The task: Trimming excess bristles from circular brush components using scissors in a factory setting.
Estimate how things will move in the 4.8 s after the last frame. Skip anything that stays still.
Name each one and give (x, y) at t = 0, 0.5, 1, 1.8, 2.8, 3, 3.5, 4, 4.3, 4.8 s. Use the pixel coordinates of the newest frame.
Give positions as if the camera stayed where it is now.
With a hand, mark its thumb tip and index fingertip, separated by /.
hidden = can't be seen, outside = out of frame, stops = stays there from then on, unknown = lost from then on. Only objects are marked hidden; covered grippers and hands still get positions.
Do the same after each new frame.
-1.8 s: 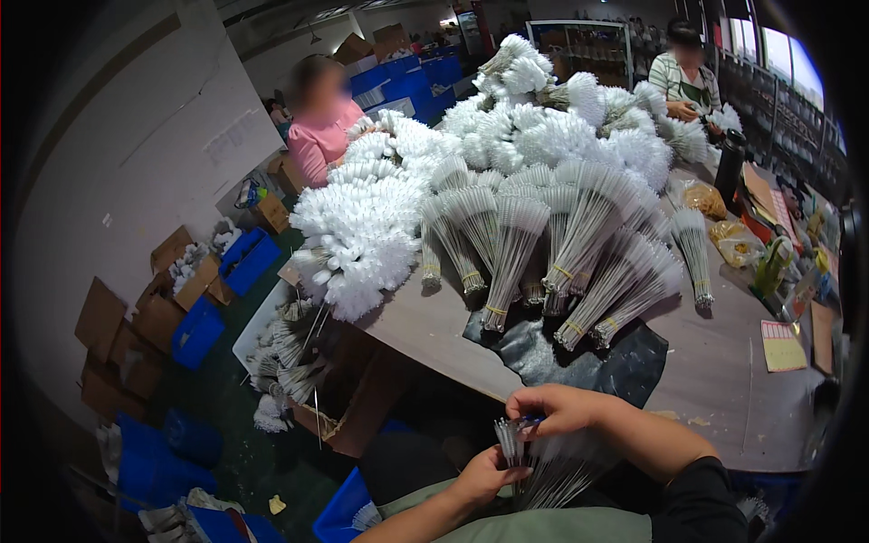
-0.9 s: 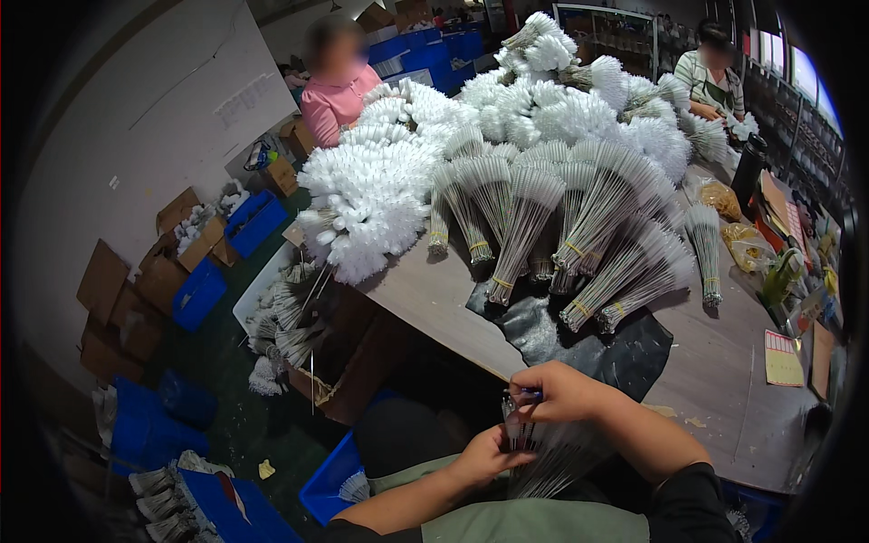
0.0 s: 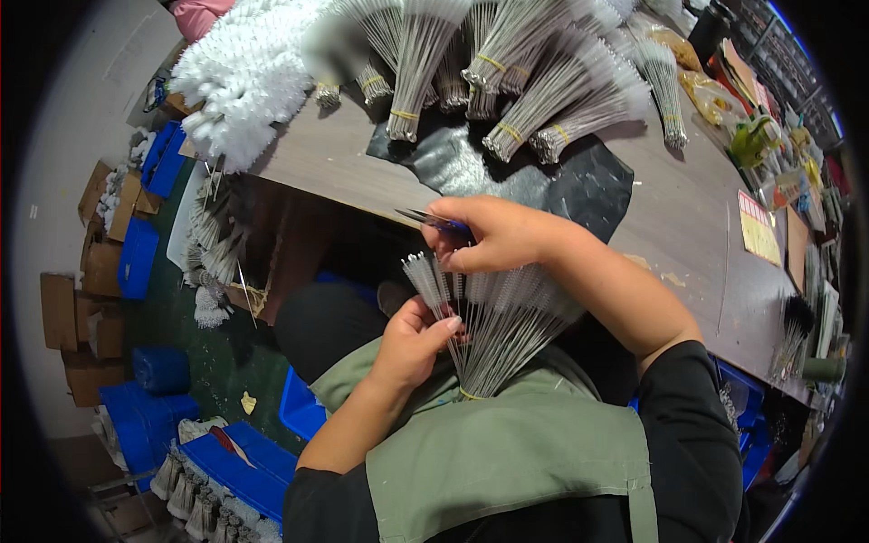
banded bundle of thin wire brushes: (492, 323) (496, 329) (494, 324) (496, 322) (481, 299) (296, 289) (320, 405) (341, 382) (345, 363) (345, 363)
small blue-handled scissors: (437, 223) (450, 246) (442, 232) (444, 245) (474, 173) hidden hidden hidden hidden hidden
left hand: (454, 323)/(452, 303) (457, 328)/(449, 304) (452, 320)/(453, 307) (448, 318)/(457, 303) (488, 376)/(497, 332) (346, 345)/(342, 312) (329, 396)/(331, 400) (361, 378)/(342, 400) (378, 372)/(363, 372) (344, 373)/(339, 372)
right hand: (448, 266)/(440, 249) (448, 283)/(438, 260) (455, 273)/(443, 254) (448, 276)/(433, 265) (467, 177)/(453, 176) (627, 76)/(621, 64) (685, 103)/(696, 97) (687, 111)/(713, 120) (672, 125)/(697, 127) (663, 126)/(682, 127)

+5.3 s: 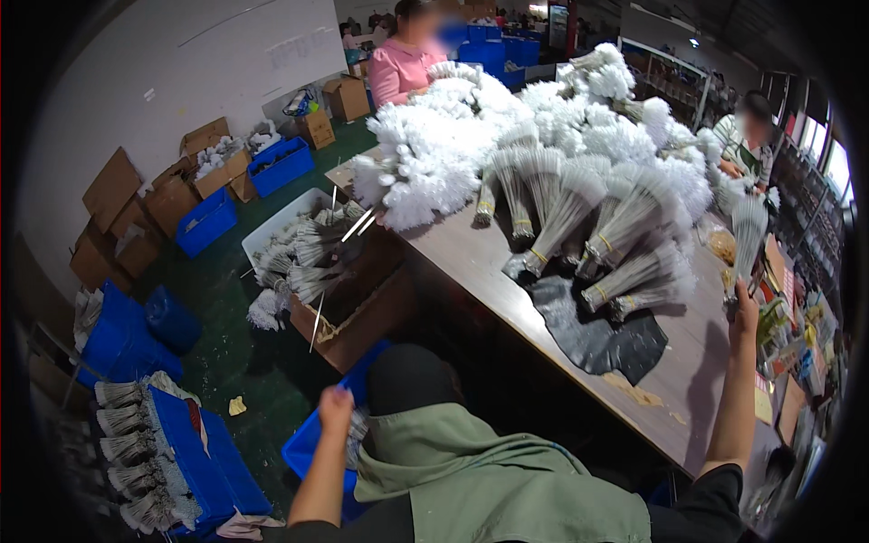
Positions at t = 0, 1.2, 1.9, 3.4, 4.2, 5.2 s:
small blue-handled scissors: hidden (571, 395) (563, 413) (554, 439) stops
banded bundle of white-tipped wire brushes: (745, 247) (524, 397) (513, 417) (489, 432) stops
left hand: (352, 396)/(347, 394) (526, 422)/(541, 401) (505, 412)/(518, 406) (493, 399)/(503, 402) stops
right hand: (737, 286)/(732, 291) (531, 431)/(538, 373) (529, 441)/(533, 389) (560, 446)/(555, 456) (564, 437)/(545, 462) (563, 435)/(545, 460)

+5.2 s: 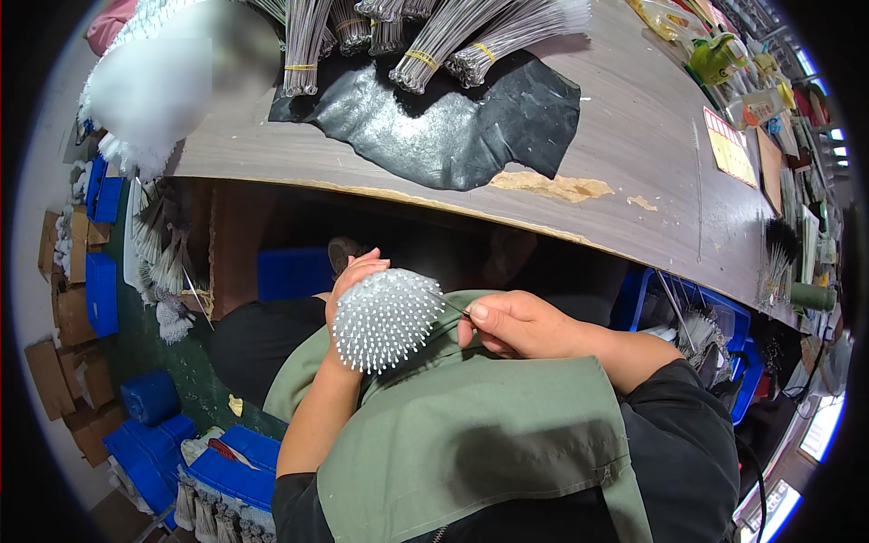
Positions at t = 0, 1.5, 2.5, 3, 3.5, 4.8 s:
small blue-handled scissors: (462, 311) (474, 309) (488, 314) (494, 322) (490, 324) (484, 309)
banded bundle of white-tipped wire brushes: (387, 318) (452, 300) (458, 305) (461, 310) (461, 310) (448, 293)
left hand: (367, 277)/(381, 270) (439, 334)/(450, 305) (443, 335)/(442, 308) (443, 331)/(439, 309) (444, 332)/(439, 309) (437, 321)/(429, 295)
right hand: (471, 308)/(467, 346) (478, 304)/(504, 338) (499, 322)/(516, 307) (500, 323)/(534, 314) (499, 325)/(542, 313) (490, 314)/(526, 310)

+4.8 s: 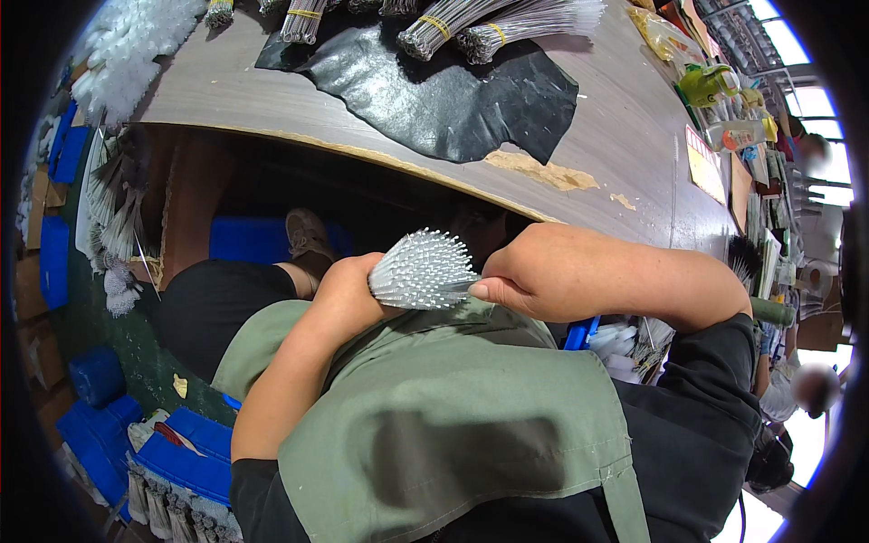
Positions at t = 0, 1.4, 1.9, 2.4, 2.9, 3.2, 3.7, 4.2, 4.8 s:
small blue-handled scissors: (468, 288) (458, 294) (451, 287) (463, 283) (456, 284) (453, 283) (448, 281) (452, 295) (445, 300)
banded bundle of white-tipped wire brushes: (420, 271) (405, 287) (406, 284) (406, 284) (406, 284) (405, 285) (405, 285) (405, 286) hidden
left hand: (407, 301)/(399, 273) (400, 284)/(396, 247) stops
right hand: (477, 293)/(509, 293) (471, 305)/(504, 301) (468, 299)/(508, 293) (477, 295)/(521, 290) (473, 295)/(513, 289) (472, 297)/(508, 285) (461, 292)/(506, 289) (465, 307)/(509, 302) (463, 308)/(509, 304)

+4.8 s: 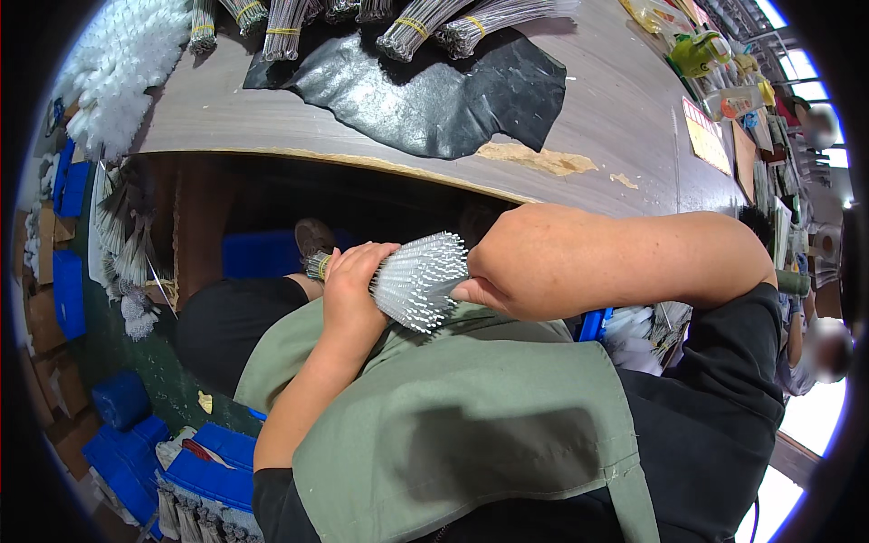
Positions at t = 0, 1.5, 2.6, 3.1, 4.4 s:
banded bundle of white-tipped wire brushes: hidden (418, 275) (318, 172) (367, 203) (373, 210)
right hand: (469, 296)/(515, 288) (469, 287)/(511, 284) (378, 197)/(346, 105) (383, 196)/(371, 146) (413, 213)/(402, 180)

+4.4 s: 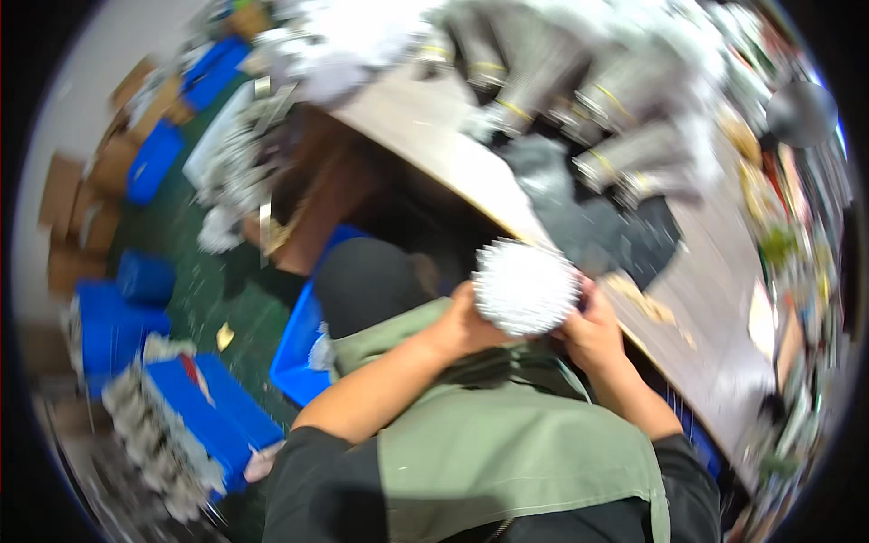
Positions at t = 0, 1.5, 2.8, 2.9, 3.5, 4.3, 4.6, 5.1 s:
small blue-handled scissors: hidden (556, 364) (586, 357) (590, 355) (581, 350) (579, 352) (579, 352) (553, 367)
banded bundle of white-tipped wire brushes: (524, 288) (514, 312) (516, 316) (517, 320) (520, 321) (520, 318) (519, 318) (517, 306)
left hand: (525, 314)/(538, 284) (503, 289)/(526, 285) (507, 292)/(527, 285) (506, 295)/(521, 287) (505, 292)/(523, 289) (508, 291)/(530, 289) (508, 294)/(529, 290) (497, 285)/(521, 279)
right hand: (553, 306)/(551, 278) (569, 377)/(551, 387) (591, 375)/(591, 364) (594, 370)/(608, 369) (587, 365)/(609, 368) (585, 365)/(604, 369) (585, 365)/(604, 369) (565, 380)/(558, 379)

